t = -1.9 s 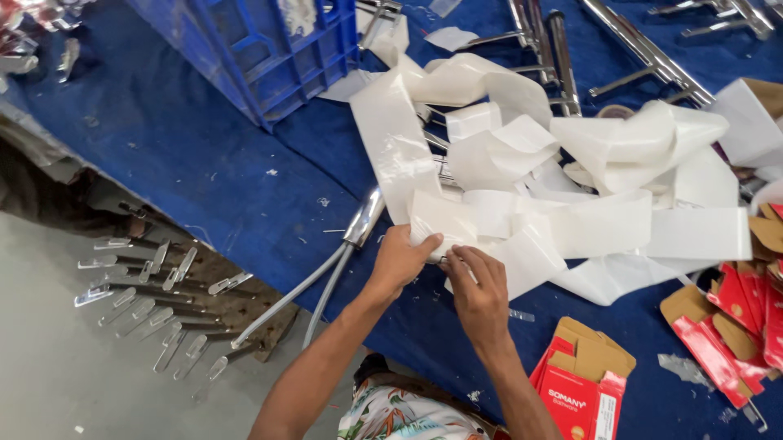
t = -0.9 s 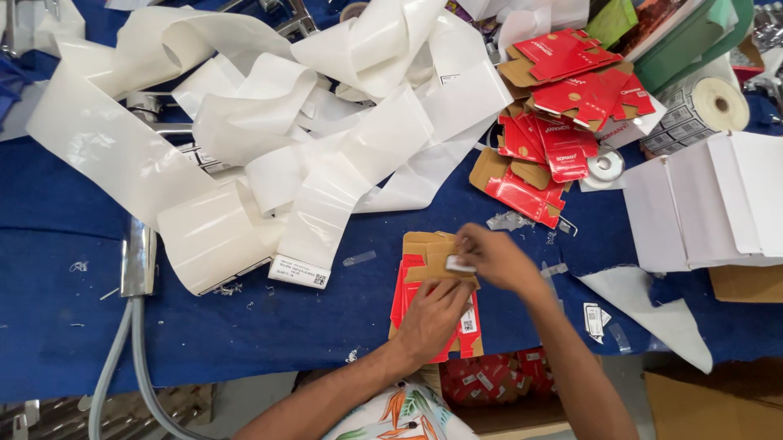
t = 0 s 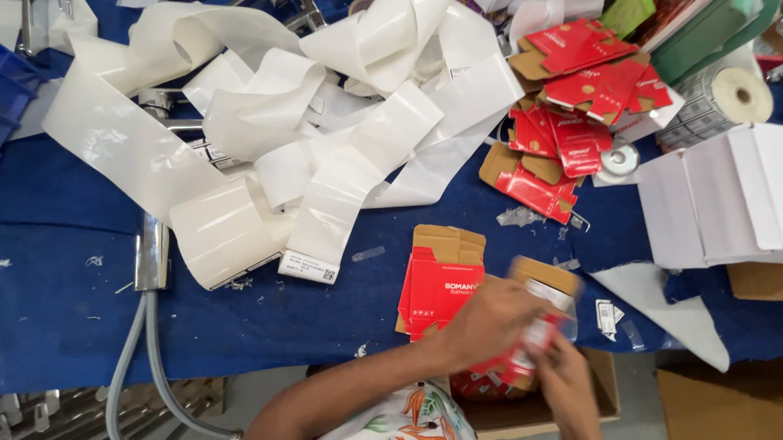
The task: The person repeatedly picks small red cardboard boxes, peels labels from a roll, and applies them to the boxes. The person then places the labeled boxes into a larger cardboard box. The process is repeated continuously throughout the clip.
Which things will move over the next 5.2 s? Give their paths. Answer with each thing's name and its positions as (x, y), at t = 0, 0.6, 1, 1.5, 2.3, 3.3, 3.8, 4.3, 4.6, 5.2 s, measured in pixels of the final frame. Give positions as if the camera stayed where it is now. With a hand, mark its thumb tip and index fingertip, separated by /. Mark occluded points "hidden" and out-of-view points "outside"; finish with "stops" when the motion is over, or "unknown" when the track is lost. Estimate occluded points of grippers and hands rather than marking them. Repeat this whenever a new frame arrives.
wide white label roll strip: (225, 232) (225, 232) (225, 232) (225, 232) (225, 232) (225, 232) (195, 232) (214, 229) (204, 246) (232, 229)
narrow white label strip: (325, 220) (325, 220) (351, 219) (330, 198) (338, 199) (337, 227) stops
flat red cardboard box: (445, 281) (445, 281) (445, 281) (445, 281) (445, 281) (448, 285) (427, 305) (427, 305) (427, 305) (461, 306)
long white QR label: hidden hidden hidden hidden (432, 272) (444, 292) (438, 289) stops
small white label: hidden hidden hidden hidden hidden hidden hidden hidden (354, 281) (460, 251)
left hand: (534, 319)/(543, 307) (311, 260)/(295, 238) (321, 224)/(317, 220) (322, 197)/(330, 203) (325, 201)/(304, 179) (361, 305)/(346, 285) (192, 269)/(202, 264) (188, 258)/(210, 263) (271, 272)/(263, 264) (447, 294)/(439, 255)
right hand: (529, 341)/(529, 324) (595, 342)/(596, 342) (406, 264)/(412, 254) (332, 236)/(329, 215) (430, 262)/(443, 248) (431, 325)/(452, 263) (236, 296)/(221, 269) (209, 306)/(191, 296) (367, 284)/(367, 275) (463, 248)/(464, 247)

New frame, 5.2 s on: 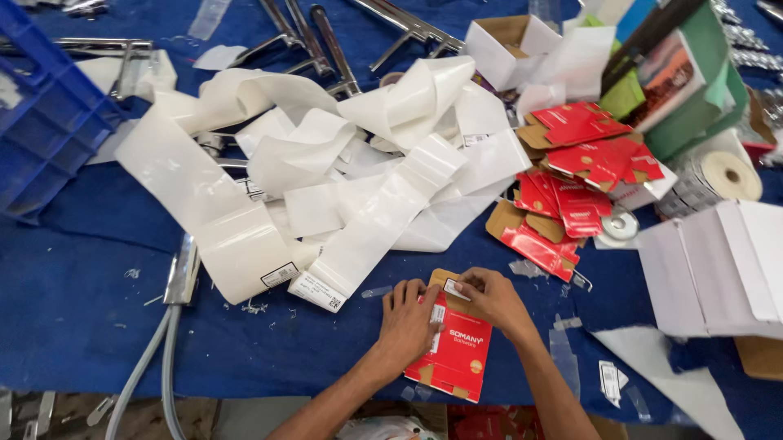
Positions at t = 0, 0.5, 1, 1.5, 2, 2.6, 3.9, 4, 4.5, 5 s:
flat red cardboard box: (453, 340) (458, 338) (467, 346) outside hidden hidden hidden hidden hidden hidden
flat red cardboard box: hidden hidden hidden (452, 331) (452, 331) (452, 331) (439, 335) (441, 331) (433, 330) (433, 330)
long white QR label: (436, 328) (436, 328) (449, 332) outside hidden hidden hidden hidden hidden hidden
small white label: (456, 290) (448, 293) (469, 304) outside hidden hidden hidden hidden hidden hidden
small white label: (279, 275) (279, 275) (279, 275) (279, 275) (279, 275) hidden (451, 295) (458, 293) stops
left hand: (441, 329)/(436, 290) (441, 320)/(435, 307) (447, 314)/(456, 301) (450, 331)/(451, 312) (223, 281)/(191, 275) (236, 268)/(238, 258) (456, 335)/(456, 319) (457, 335)/(457, 320) (396, 312)/(391, 283) (301, 304)/(293, 292)
right hand: (459, 286)/(460, 287) (438, 287)/(471, 257) (500, 339)/(524, 319) outside unknown

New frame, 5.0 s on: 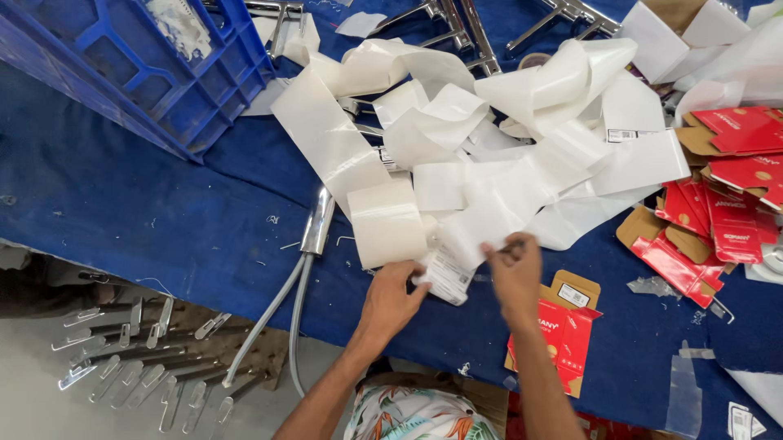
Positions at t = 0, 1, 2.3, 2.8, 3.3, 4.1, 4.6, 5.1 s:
narrow white label strip: (471, 241) (485, 220) (497, 229) stops
flat red cardboard box: (558, 335) (558, 335) (561, 320) (548, 328) outside hidden hidden hidden
bunch of flat red boxes: (749, 175) (749, 175) (749, 175) (749, 175) (749, 175) outside outside (576, 329)
small white label: (573, 295) (573, 295) (573, 295) (568, 293) outside hidden hidden hidden
long white QR label: hidden (504, 226) (575, 336) (571, 338) outside hidden hidden hidden
left hand: (431, 281)/(422, 268) (486, 195)/(479, 221) (552, 336)/(556, 313) (495, 321)/(494, 297) (508, 339)/(510, 324) (514, 326)/(512, 308) (481, 309)/(480, 297) (538, 315)/(536, 305)
right hand: (484, 244)/(505, 237) (486, 229)/(493, 212) (569, 342)/(604, 330) (538, 346)/(595, 335) outside (762, 204)/(770, 211) outside (585, 378)/(576, 375)

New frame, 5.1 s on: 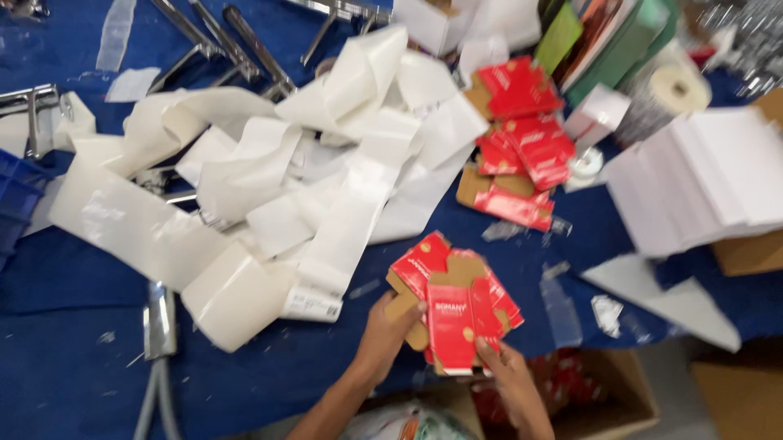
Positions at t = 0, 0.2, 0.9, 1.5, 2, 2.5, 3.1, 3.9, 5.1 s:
bunch of flat red boxes: (455, 306) (452, 301) (448, 300) (441, 298) (433, 306) (456, 302) (392, 287) (363, 307) (464, 281)
flat red cardboard box: hidden hidden (439, 285) (459, 271) (439, 317) (574, 307) hidden hidden hidden
flat red cardboard box: hidden hidden hidden hidden hidden (492, 296) (457, 284) (468, 279) hidden
left hand: (419, 309)/(420, 296) (413, 315)/(407, 303) (396, 278)/(408, 265) (373, 272)/(387, 250) (381, 274)/(406, 278) (436, 323)/(409, 302) (372, 303)/(370, 290) (351, 315)/(351, 295) (454, 318)/(434, 286)
right hand: (487, 340)/(482, 338) (486, 343)/(504, 352) (480, 272)/(478, 255) (488, 252)/(483, 249) (459, 300)/(455, 285) (598, 323)/(588, 301) (442, 305)/(470, 272) (447, 313)/(473, 279) (465, 290)/(472, 258)

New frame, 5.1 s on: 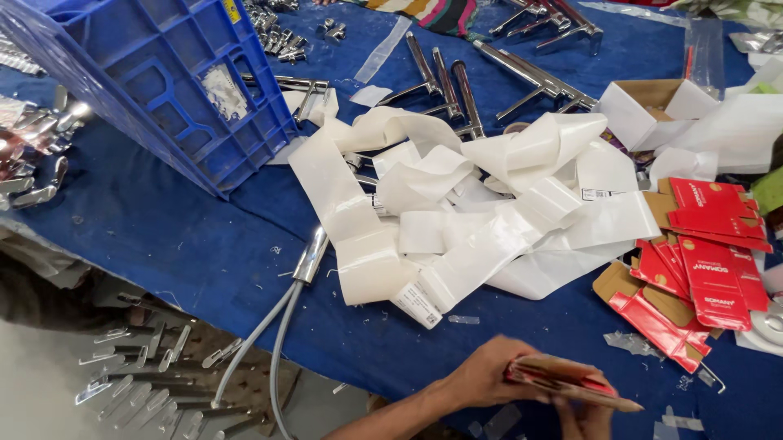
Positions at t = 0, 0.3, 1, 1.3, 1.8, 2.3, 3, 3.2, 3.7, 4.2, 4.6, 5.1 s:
narrow white label strip: (453, 276) (453, 276) (453, 276) (453, 276) (436, 250) (470, 238) (451, 240) (448, 248) (456, 268) stops
bunch of flat red boxes: (565, 380) (562, 345) (526, 345) (522, 361) (540, 352) stops
flat red cardboard box: hidden hidden (535, 340) (540, 356) (554, 358) (554, 358) (554, 358) (554, 358) (555, 351) (550, 353) (538, 348) (521, 333)
long white QR label: hidden hidden hidden hidden hidden hidden (459, 239) (462, 258) (592, 366) (580, 374) (568, 367) (581, 365)
left hand: (543, 399)/(538, 358) (539, 365)/(522, 333) (511, 348)/(478, 335) (375, 298)/(365, 291) (418, 267)/(411, 242) (471, 238)/(466, 237) (463, 228)/(465, 237) (459, 220)/(461, 221) (539, 329)/(546, 303) (537, 360)/(544, 337) (515, 353)/(520, 326) (364, 265)/(334, 249)
right hand: (560, 390)/(584, 365) (562, 374)/(574, 354) (535, 347)/(544, 331) (541, 340)/(555, 331) (472, 274)/(492, 260) (510, 237)/(516, 224) (457, 249)/(461, 236) (450, 260)/(453, 251) (596, 351)/(613, 344) (570, 354)/(602, 366) (563, 371)/(592, 370) (432, 311)/(441, 300)

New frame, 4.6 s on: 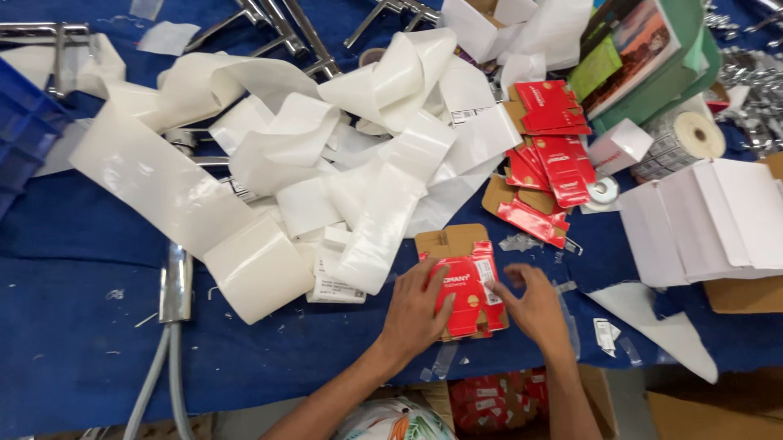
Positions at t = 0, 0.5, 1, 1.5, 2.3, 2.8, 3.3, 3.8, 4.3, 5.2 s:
wide white label roll strip: (258, 269) (265, 265) (228, 220) (223, 215) (244, 262) stops
narrow white label strip: (365, 254) (365, 254) (365, 254) (365, 254) (365, 254) (365, 254) (365, 254) (365, 254) (365, 254) (333, 252)
bunch of flat red boxes: (458, 286) (458, 286) (458, 286) (458, 286) (458, 286) (458, 286) (458, 286) (475, 283) (473, 276) (462, 295)
flat red cardboard box: (462, 281) (454, 286) (454, 286) (454, 286) (471, 281) (474, 269) (479, 275) (586, 340) (559, 404) hidden
long white QR label: (487, 281) (497, 275) (497, 275) (497, 275) (497, 275) (497, 275) (497, 275) (602, 356) hidden hidden
small white label: hidden hidden hidden (161, 330) (547, 256) (479, 233) (485, 238) (624, 310) hidden hidden
left hand: (448, 297)/(443, 271) (256, 285)/(207, 282) (174, 275)/(199, 260) (209, 266)/(233, 281) (507, 278)/(496, 235) (497, 272)/(506, 251) (498, 266)/(511, 252) (513, 290)/(508, 270) (446, 266)/(433, 239) (321, 250)/(301, 222)
right hand: (486, 288)/(505, 275) (358, 302)/(361, 283) (254, 274)/(269, 219) (229, 295)/(214, 269) (546, 256)/(546, 255) (471, 228)/(481, 219) (514, 234)/(524, 232) (608, 345)/(601, 339) (648, 365)/(642, 367) (360, 272)/(394, 222)

